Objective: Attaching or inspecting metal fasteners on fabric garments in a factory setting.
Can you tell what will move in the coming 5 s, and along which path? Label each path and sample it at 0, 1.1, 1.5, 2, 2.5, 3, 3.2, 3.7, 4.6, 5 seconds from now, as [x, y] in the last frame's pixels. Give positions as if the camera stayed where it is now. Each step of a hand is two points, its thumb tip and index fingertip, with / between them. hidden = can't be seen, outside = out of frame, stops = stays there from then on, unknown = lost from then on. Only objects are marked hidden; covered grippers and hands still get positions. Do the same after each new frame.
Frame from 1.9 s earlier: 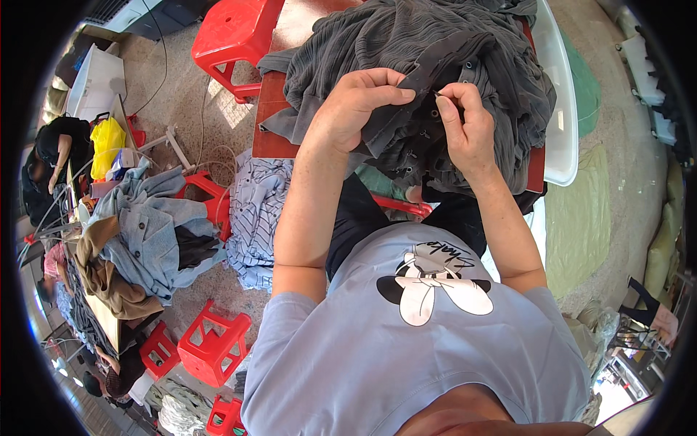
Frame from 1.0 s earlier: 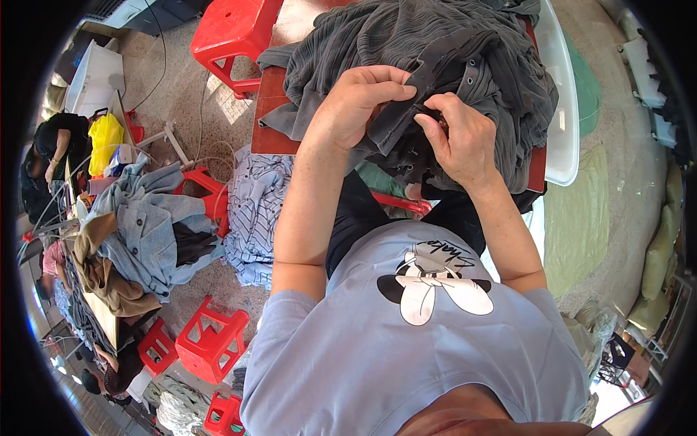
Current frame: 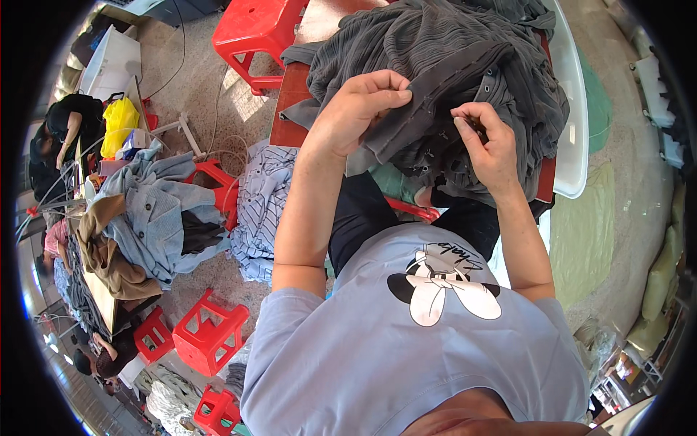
gray ribbed cardigan with metal hooks: [433, 76] [444, 98] [424, 96] [432, 94] [393, 227] [479, 142] [498, 25] outside outside outside
small black thread snips: [475, 126] [551, 136] [473, 200] [538, 179] hidden hidden hidden hidden outside outside
left hand: [408, 93]/[411, 94] [251, 171]/[250, 171] [427, 203]/[431, 186] [348, 139]/[350, 109] outside/[100, 400] [54, 161]/[58, 112] outside outside unknown
right hand: [456, 123]/[456, 114] [541, 126]/[543, 121] [452, 200]/[456, 163] [503, 168]/[509, 152] [342, 229]/[320, 215] [557, 129]/[550, 107] [588, 86]/[581, 71] [535, 13]/[533, 12] outside outside

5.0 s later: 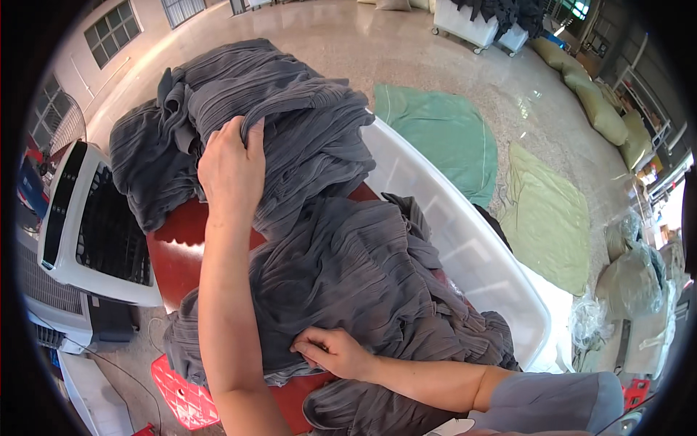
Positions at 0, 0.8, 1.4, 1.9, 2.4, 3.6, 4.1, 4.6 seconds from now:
gray ribbed cardigan with metal hooks: [278, 104] [271, 193] stops
small black thread snips: [318, 347] [319, 326] [313, 270] [315, 214] hidden hidden hidden hidden
left hand: [264, 132]/[247, 125] [206, 414]/[178, 409] outside [387, 434]/[377, 434] [379, 427]/[377, 423] outside outside outside
right hand: [298, 347]/[295, 350] [301, 329]/[298, 335] [295, 278]/[292, 275] [300, 229]/[306, 218] [307, 219]/[312, 205] [307, 189]/[308, 172] unknown

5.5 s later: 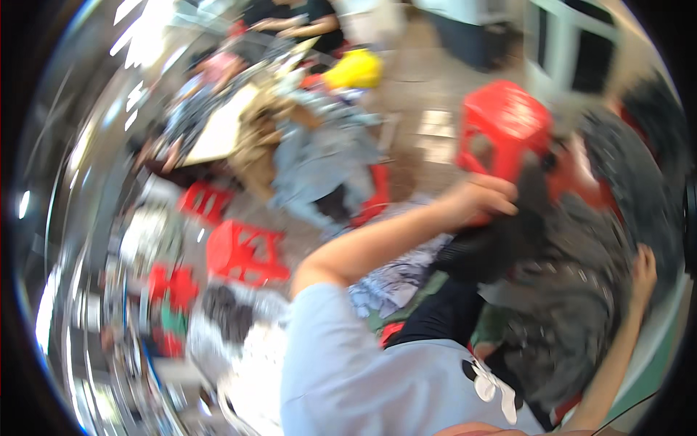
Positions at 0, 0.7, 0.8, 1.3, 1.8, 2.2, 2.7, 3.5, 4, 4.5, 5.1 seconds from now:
black bag with cord: [499, 234] [517, 249] [518, 247] [518, 255] [519, 236] stops
small black thread snips: hidden hidden hidden hidden [625, 232] [623, 227] [622, 226] [622, 227] [623, 228] [605, 227] [608, 226]
left hand: [509, 210]/[504, 210] [526, 214]/[523, 203] [527, 213]/[528, 199] [533, 203]/[537, 205] [570, 161]/[563, 166] [670, 152]/[665, 152] unknown
right hand: [642, 252]/[640, 245] [637, 231]/[635, 223] [635, 229]/[633, 222] [626, 224]/[621, 224] [624, 223]/[620, 223] [623, 220]/[619, 221] [624, 220]/[619, 220] [623, 220]/[619, 220] [625, 221]/[620, 220] [605, 233]/[604, 223] [607, 229]/[606, 222]

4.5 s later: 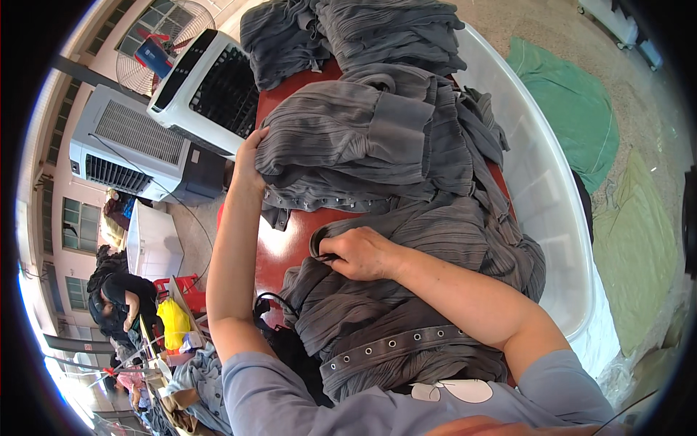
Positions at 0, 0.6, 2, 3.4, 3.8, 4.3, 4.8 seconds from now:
gray ribbed cardigan with metal hooks: [359, 131] [356, 116] [374, 125] [374, 129] stops
left hand: [268, 126]/[277, 122] [318, 88]/[327, 87] [379, 139]/[384, 126] [366, 119]/[361, 104] [354, 114]/[363, 96] [355, 108]/[363, 100] [345, 109]/[346, 105]

